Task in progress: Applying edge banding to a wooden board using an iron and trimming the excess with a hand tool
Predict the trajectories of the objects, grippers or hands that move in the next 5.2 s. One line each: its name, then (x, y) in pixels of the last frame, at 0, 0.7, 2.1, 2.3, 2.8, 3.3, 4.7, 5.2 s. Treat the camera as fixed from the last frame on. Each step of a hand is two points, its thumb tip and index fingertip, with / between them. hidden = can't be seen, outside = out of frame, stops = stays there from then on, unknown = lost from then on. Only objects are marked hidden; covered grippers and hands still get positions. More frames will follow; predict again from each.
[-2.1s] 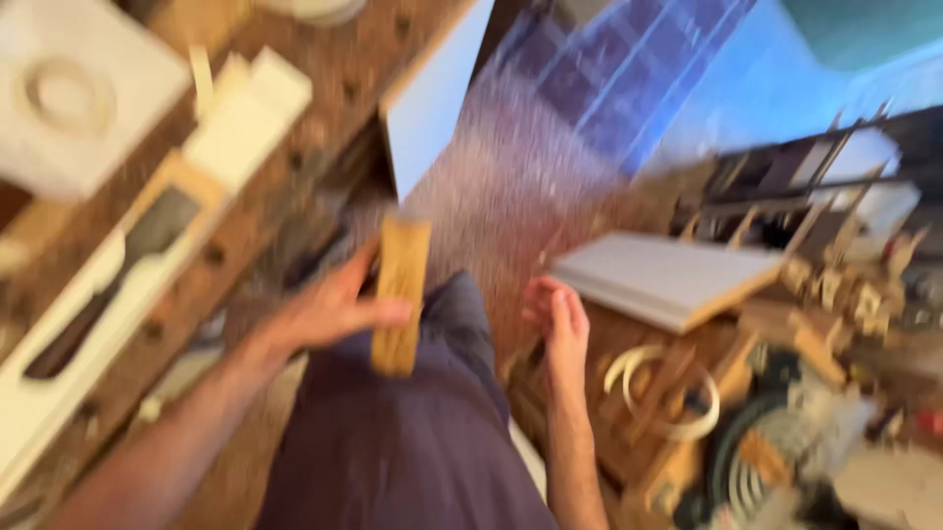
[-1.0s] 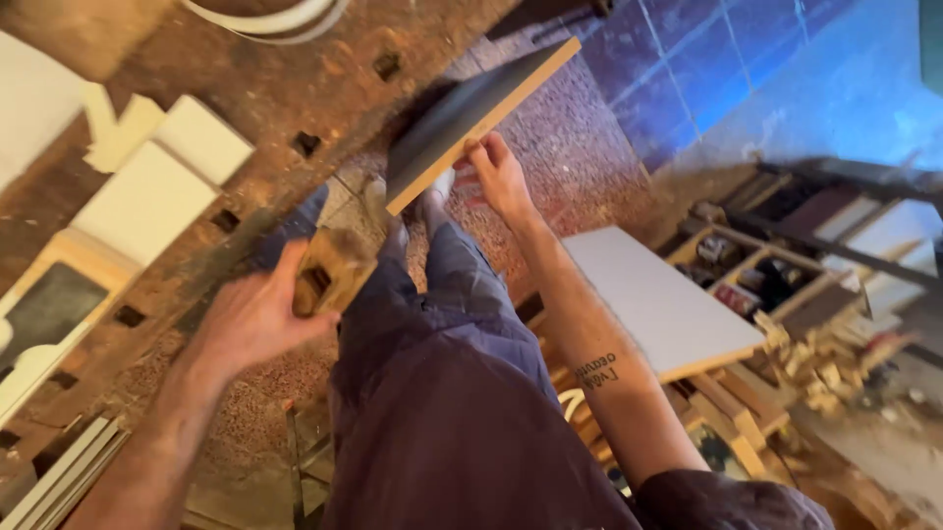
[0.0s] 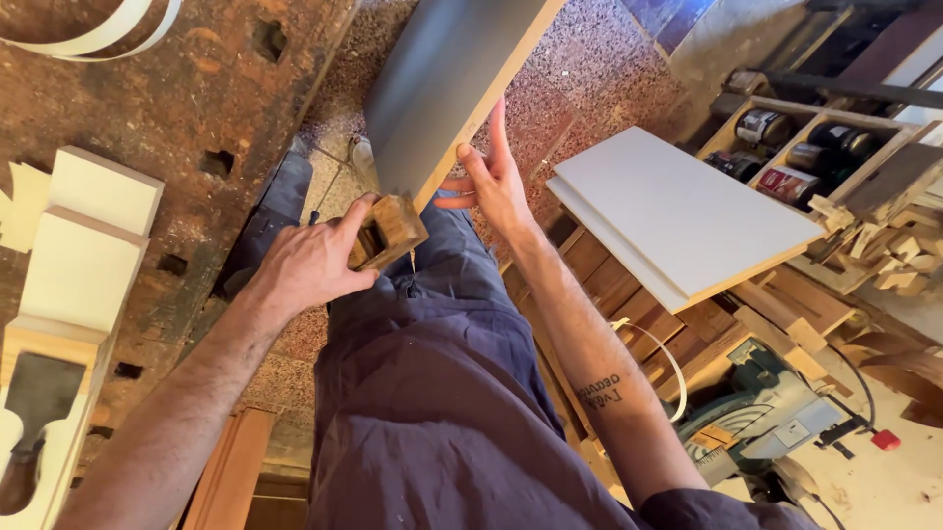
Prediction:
wooden hand plane: (387, 233) (461, 153) (389, 189) (337, 281) (288, 334) (66, 400) outside hidden
grey laminated board with a raw edge: (446, 85) (530, 66) (555, 73) (516, 90) (436, 121) (406, 142) (321, 176) (311, 156)
left hand: (376, 279)/(368, 196) (452, 196)/(442, 104) (439, 219)/(369, 159) (363, 302)/(302, 247) (323, 367)/(245, 312) (128, 426)/outside outside outside
right hand: (459, 150)/(505, 105) (480, 146)/(512, 102) (506, 131)/(557, 57) (530, 85)/(545, 58) (534, 39)/outside outside (440, 28)/outside outside

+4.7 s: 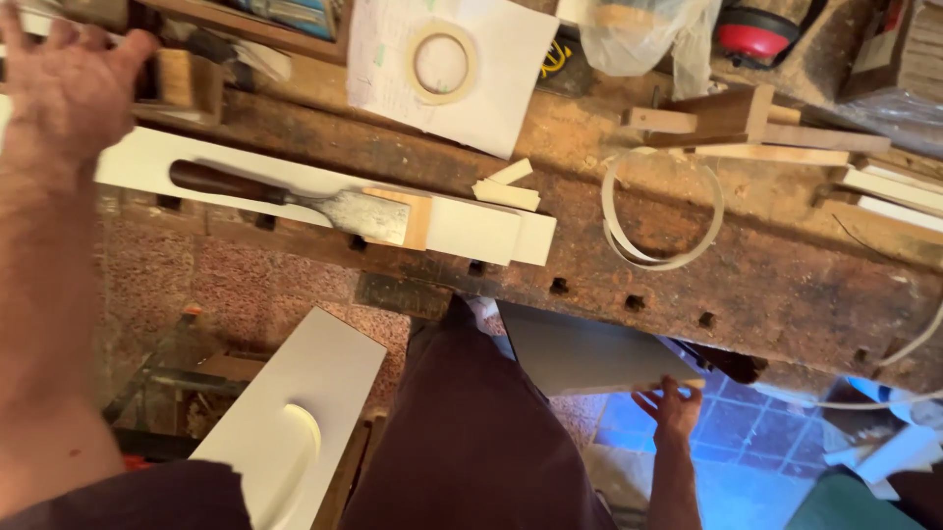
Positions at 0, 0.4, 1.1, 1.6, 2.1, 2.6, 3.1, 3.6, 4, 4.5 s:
grey laminated board with a raw edge: (589, 356) (591, 351) (632, 355) (615, 371) (610, 367) (613, 367) (622, 368) (613, 357) stops
left hand: (121, 79)/(136, 57) (396, 250)/(402, 226) (571, 384)/(569, 363) (549, 401)/(557, 383) (569, 397)/(574, 381) (614, 413)/(626, 405) (635, 400)/(629, 394) (626, 390)/(624, 391) (561, 389)/(555, 384) (572, 385)/(559, 373)
right hand: (663, 376)/(677, 379) (674, 358)/(709, 361) (693, 379)/(715, 381) (676, 400)/(688, 393) (665, 405)/(675, 395) (663, 405)/(672, 395) (662, 407)/(671, 396) (658, 406)/(665, 393) (660, 414)/(672, 394) (631, 398)/(640, 384)

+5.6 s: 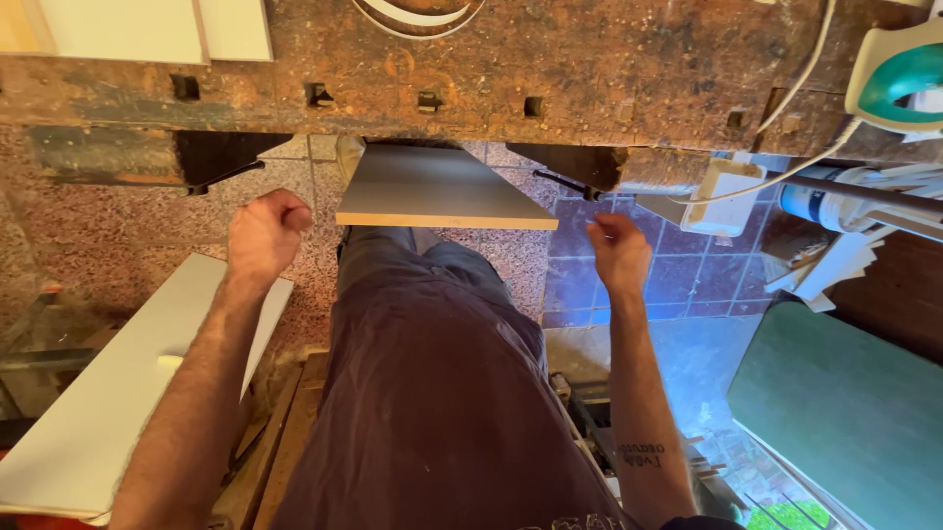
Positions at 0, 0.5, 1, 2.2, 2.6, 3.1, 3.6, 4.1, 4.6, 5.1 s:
white edge banding strip: (420, 35) (420, 35) (420, 35) (417, 263) (425, 275) (442, 226) (448, 222) (450, 222) (453, 228) (462, 233)
left hand: (310, 214)/(311, 216) (363, 218)/(329, 226) (347, 238)/(324, 205) (367, 237)/(361, 232) (337, 243)/(336, 245) (340, 221)/(338, 227) (339, 216)/(335, 225) (341, 216)/(335, 216) (345, 214)/(326, 205) (331, 217)/(309, 212)
right hand: (589, 227)/(597, 220) (486, 232)/(490, 219) (470, 144)/(469, 132) (507, 281)/(509, 259) (525, 301)/(524, 304) (555, 228)/(560, 217) (558, 222)/(559, 213) (560, 219)/(565, 208) (721, 210)/(727, 206) outside

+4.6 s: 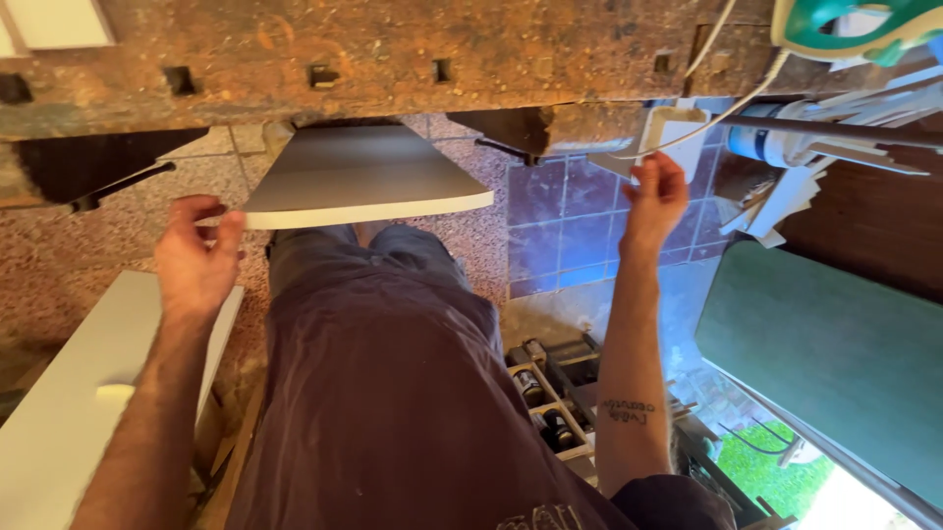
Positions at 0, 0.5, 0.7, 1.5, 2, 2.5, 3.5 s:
white edge banding strip: (364, 213) (373, 218) (373, 218) (373, 218) (373, 218) (373, 218) (412, 214)
green and white clothes iron: (855, 26) (855, 26) (904, 11) (844, 168) outside hidden (189, 235)
left hand: (236, 212)/(215, 203) (220, 217)/(195, 214) (213, 223)/(193, 215) (303, 192)/(285, 164) outside/(890, 455) unknown
right hand: (651, 163)/(657, 158) (866, 59)/(895, 73) (879, 38)/(916, 45) (895, 183)/(904, 192) outside (498, 399)/(667, 257) (461, 236)/(460, 225)

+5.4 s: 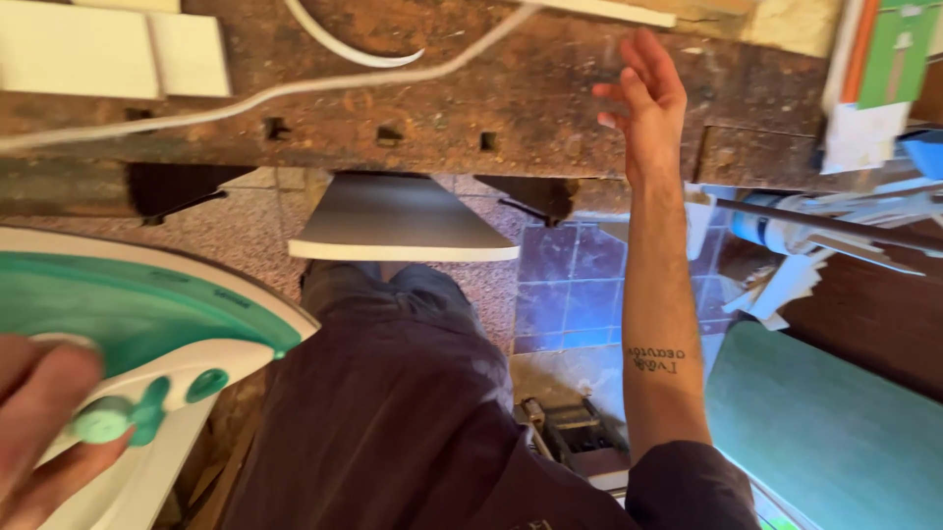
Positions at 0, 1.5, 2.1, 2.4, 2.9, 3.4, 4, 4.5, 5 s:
white edge banding strip: (404, 253) (397, 254) (376, 261) (365, 260) (375, 259) (384, 254) (388, 247) (397, 244) (415, 244)
green and white clothes iron: (118, 336) (103, 309) (90, 311) (93, 308) (137, 260) (159, 241) (177, 238) (215, 233) (247, 234)
left hand: (110, 421)/(84, 400) (167, 376)/(144, 333) (169, 376)/(139, 343) (161, 372)/(139, 340) (198, 327)/(174, 284) (211, 296)/(178, 257) (216, 285)/(188, 251) (250, 285)/(223, 249) (276, 284)/(249, 247)
right hand: (624, 73)/(640, 35) (340, 254)/(331, 252) (335, 258)/(337, 257) (313, 260)/(312, 256) (320, 260)/(315, 254) (327, 254)/(326, 252) (359, 252)/(357, 245) (402, 249)/(404, 246) (436, 249)/(437, 246)

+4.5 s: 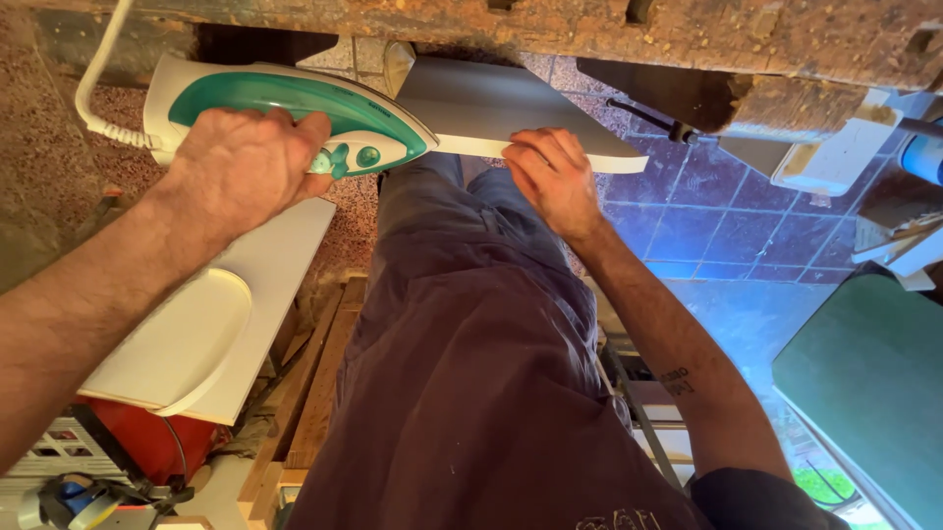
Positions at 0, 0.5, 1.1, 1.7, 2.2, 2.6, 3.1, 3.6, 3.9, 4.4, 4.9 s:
white edge banding strip: (504, 150) (519, 151) (525, 151) (532, 147) (547, 149) (553, 150) (552, 148) (551, 149) (551, 149) (552, 148) (564, 148)
green and white clothes iron: (287, 118) (323, 122) (331, 125) (357, 124) (370, 124) (373, 125) (374, 125) (375, 125) (378, 126) (390, 127) (407, 125)
left hand: (327, 185)/(296, 139) (355, 186)/(326, 138) (359, 183)/(334, 142) (395, 184)/(367, 146) (392, 184)/(370, 132) (396, 184)/(377, 132) (397, 185)/(374, 136) (401, 183)/(376, 133) (399, 184)/(379, 137) (413, 183)/(389, 138) (426, 184)/(404, 138)
right hand: (503, 156)/(506, 152) (545, 160)/(547, 156) (555, 159)/(559, 158) (572, 154)/(566, 160) (590, 158)/(593, 156) (598, 159)/(602, 159) (599, 158)/(603, 157) (597, 158)/(601, 157) (599, 158)/(600, 159) (597, 158)/(600, 158) (613, 154)/(618, 157)

